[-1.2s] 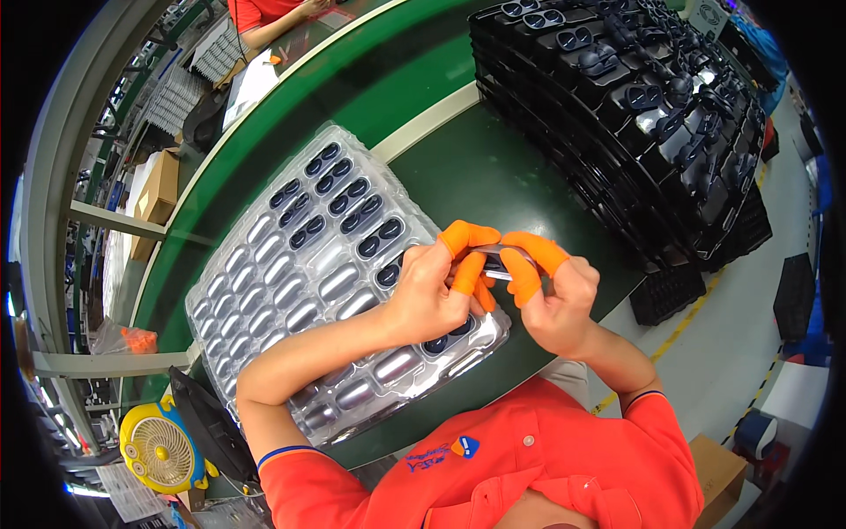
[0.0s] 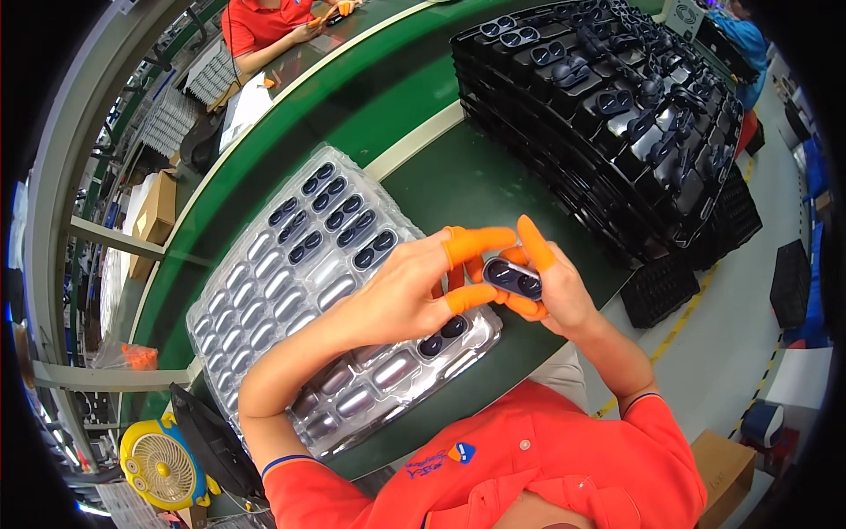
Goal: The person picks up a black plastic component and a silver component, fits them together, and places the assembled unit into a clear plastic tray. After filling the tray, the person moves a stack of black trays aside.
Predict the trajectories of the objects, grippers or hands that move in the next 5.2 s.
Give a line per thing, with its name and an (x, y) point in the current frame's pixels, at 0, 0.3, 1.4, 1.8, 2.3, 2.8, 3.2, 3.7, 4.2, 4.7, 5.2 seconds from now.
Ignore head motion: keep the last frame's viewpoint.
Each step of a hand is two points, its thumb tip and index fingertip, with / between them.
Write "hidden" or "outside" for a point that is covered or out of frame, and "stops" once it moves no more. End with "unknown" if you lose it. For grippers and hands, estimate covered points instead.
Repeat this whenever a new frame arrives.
assembled black and silver case: (512, 278) (427, 250) (342, 264) (317, 269) stops
silver oval shell: (336, 291) (353, 288) (432, 273) (496, 266) (494, 268) (487, 278) (475, 276) (492, 274) (506, 258) (514, 275) (505, 283)
black plastic insert: hidden hidden (723, 172) (584, 255) (499, 261) (488, 268) (473, 272) (493, 265) (506, 256) (515, 274) (505, 281)
left hand: (486, 291)/(502, 253) (408, 276)/(409, 233) (420, 295)/(435, 244) (480, 283)/(490, 243) (485, 286)/(492, 237) (482, 280)/(484, 251) (482, 284)/(475, 261) (477, 264)/(486, 246) (482, 279)/(495, 235) (480, 279)/(485, 241) (489, 291)/(499, 252)
right hand: (524, 223)/(484, 266) (532, 240)/(497, 270) (723, 170)/(722, 150) (600, 259)/(616, 234) (523, 253)/(530, 244) (510, 262)/(518, 242) (497, 277)/(498, 263) (514, 259)/(509, 244) (529, 244)/(514, 229) (525, 239)/(497, 260) (502, 248)/(485, 271)

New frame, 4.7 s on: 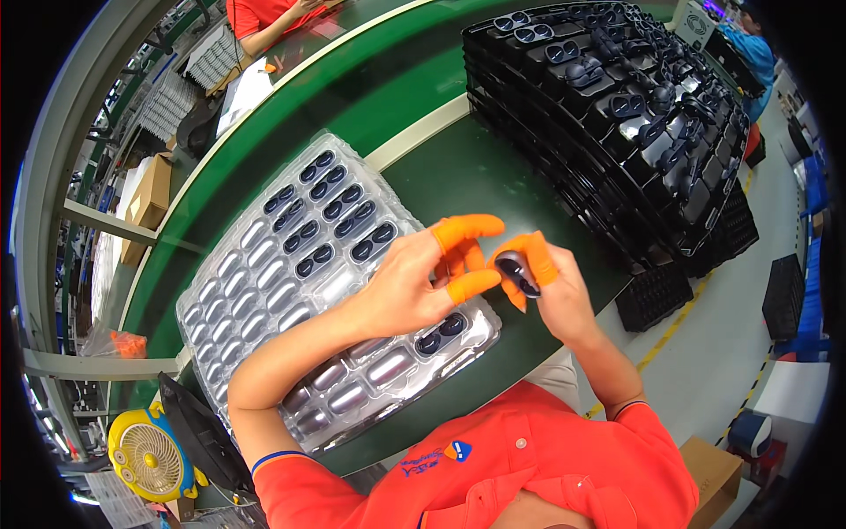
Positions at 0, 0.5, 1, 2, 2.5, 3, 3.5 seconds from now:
silver oval shell: (517, 275) (507, 282) (327, 289) stops
black plastic insert: (517, 274) (507, 281) (327, 287) stops
silver oval shell: (349, 308) (349, 308) (349, 308) (458, 248) (449, 247) (473, 270) (484, 269)
black plastic insert: hidden hidden hidden (708, 212) (549, 240) (492, 247) (491, 254)
left hand: (482, 278)/(489, 240) (492, 291)/(503, 252) (328, 316)/(313, 282) (441, 258)/(462, 212) (461, 261)/(465, 212) (461, 278)/(476, 243) (460, 266)/(481, 223)
right hand: (530, 239)/(500, 259) (507, 247)/(487, 270) (562, 259)/(541, 266) (698, 230)/(705, 201) (557, 251)/(566, 228) (506, 258)/(511, 231) (504, 266)/(514, 238)

